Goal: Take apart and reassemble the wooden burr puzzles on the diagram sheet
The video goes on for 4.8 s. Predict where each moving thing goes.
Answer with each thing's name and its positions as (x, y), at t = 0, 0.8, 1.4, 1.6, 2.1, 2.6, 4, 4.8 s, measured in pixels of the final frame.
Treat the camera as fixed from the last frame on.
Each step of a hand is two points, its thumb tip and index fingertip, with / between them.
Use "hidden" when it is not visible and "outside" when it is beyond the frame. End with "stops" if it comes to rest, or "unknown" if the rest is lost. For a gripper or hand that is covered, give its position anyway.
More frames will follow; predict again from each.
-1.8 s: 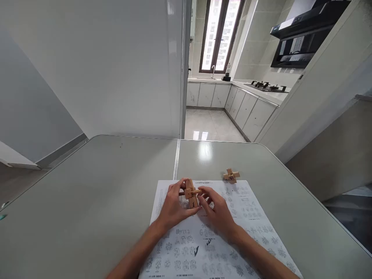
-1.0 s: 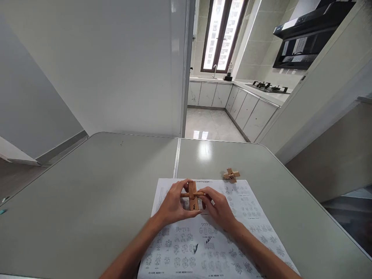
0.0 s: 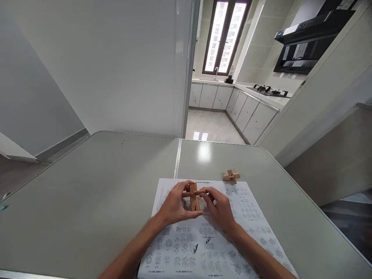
left hand: (202, 215)/(196, 184) (203, 215)/(196, 183) (204, 214)/(195, 184) (205, 218)/(195, 183) (194, 193)/(196, 184) (204, 216)/(198, 187) (197, 203)/(189, 178) (199, 206)/(193, 180)
right hand: (203, 193)/(200, 194) (202, 202)/(194, 196) (201, 200)/(197, 201) (202, 201)/(197, 202) (204, 201)/(198, 200) (202, 203)/(198, 204) (203, 191)/(198, 187) (200, 198)/(193, 190)

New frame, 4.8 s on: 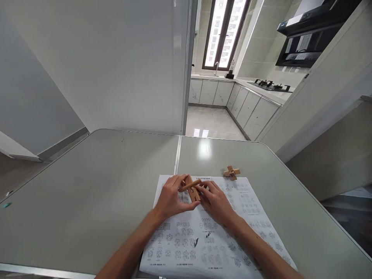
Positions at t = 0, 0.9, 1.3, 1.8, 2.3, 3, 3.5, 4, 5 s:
flat-slat wooden cross puzzle: (192, 188) (194, 193) (197, 199) (198, 203) (196, 199) (194, 190) (193, 190) (194, 187) (194, 193)
left hand: (198, 202)/(192, 176) (200, 208)/(194, 180) (204, 222)/(201, 189) (205, 225)/(202, 192) (205, 224)/(200, 183) (198, 191)/(198, 194) (200, 196)/(202, 192) (191, 187)/(194, 191) (193, 195)/(194, 193)
right hand: (200, 194)/(193, 186) (204, 190)/(199, 184) (205, 189)/(202, 188) (206, 191)/(204, 189) (209, 189)/(206, 188) (205, 193)/(200, 189) (205, 191)/(199, 184) (205, 185)/(201, 184) (202, 186)/(196, 183)

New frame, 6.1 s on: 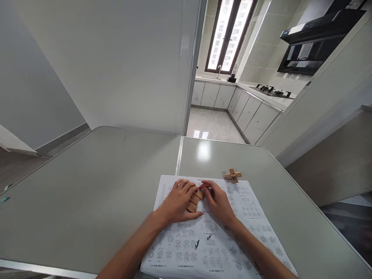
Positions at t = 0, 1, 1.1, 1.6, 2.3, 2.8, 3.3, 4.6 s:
flat-slat wooden cross puzzle: (194, 199) (187, 191) (187, 190) (186, 187) (180, 182) stops
left hand: (203, 216)/(202, 191) (195, 199)/(190, 183) (195, 199)/(190, 183) (196, 195)/(193, 183) (196, 196)/(197, 190) (196, 195)/(197, 193) stops
right hand: (205, 187)/(201, 183) (203, 191)/(196, 186) (201, 192)/(195, 187) (201, 192)/(195, 192) (202, 195)/(195, 199) stops

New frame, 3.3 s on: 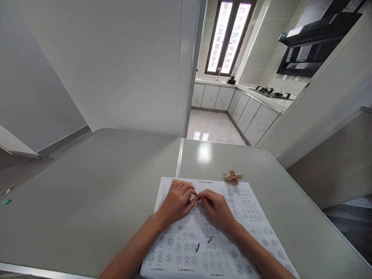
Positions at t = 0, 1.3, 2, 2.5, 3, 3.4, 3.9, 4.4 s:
chunky wooden block burr puzzle: (233, 177) (233, 177) (233, 177) (233, 177) (233, 177) (233, 177) (233, 177) (215, 180)
right hand: (202, 197)/(197, 201) (202, 197)/(196, 202) (203, 197)/(195, 200) (203, 197)/(195, 200) (203, 197)/(196, 200) (221, 178)/(215, 179) (233, 175)/(232, 176) (216, 182)/(217, 199)

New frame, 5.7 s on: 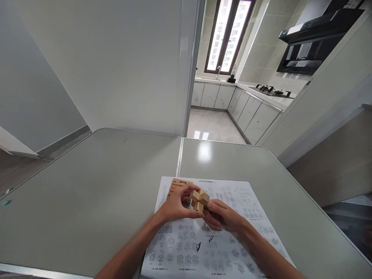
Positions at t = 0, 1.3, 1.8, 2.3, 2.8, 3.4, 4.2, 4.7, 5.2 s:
chunky wooden block burr puzzle: (200, 199) (199, 197) (199, 197) (199, 197) (199, 197) (199, 197) (207, 188) stops
notched light wooden block: hidden hidden hidden hidden hidden hidden (197, 200) (196, 198) (191, 194)
left hand: (203, 218)/(201, 193) (205, 215)/(199, 190) (205, 212)/(197, 188) (206, 211)/(199, 189) (206, 213)/(200, 191) (204, 209)/(201, 189) (203, 209)/(198, 190) (203, 207)/(198, 188) (196, 199)/(193, 185)
right hand: (207, 202)/(210, 220) (203, 202)/(202, 208) (203, 199)/(197, 196) (201, 203)/(198, 201) (201, 202)/(198, 200) (202, 202)/(199, 188) (207, 191)/(204, 190) stops

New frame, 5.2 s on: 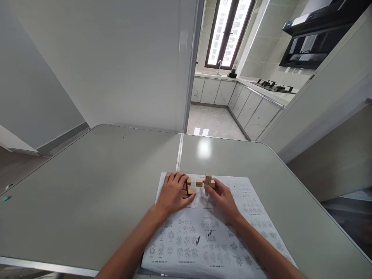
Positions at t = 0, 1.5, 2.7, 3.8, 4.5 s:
chunky wooden block burr puzzle: (207, 182) (202, 185) (204, 182) (199, 195) (210, 184)
left hand: (195, 194)/(192, 180) (196, 187)/(197, 190) (196, 187)/(195, 187) (202, 206)/(203, 186) (196, 196)/(192, 178)

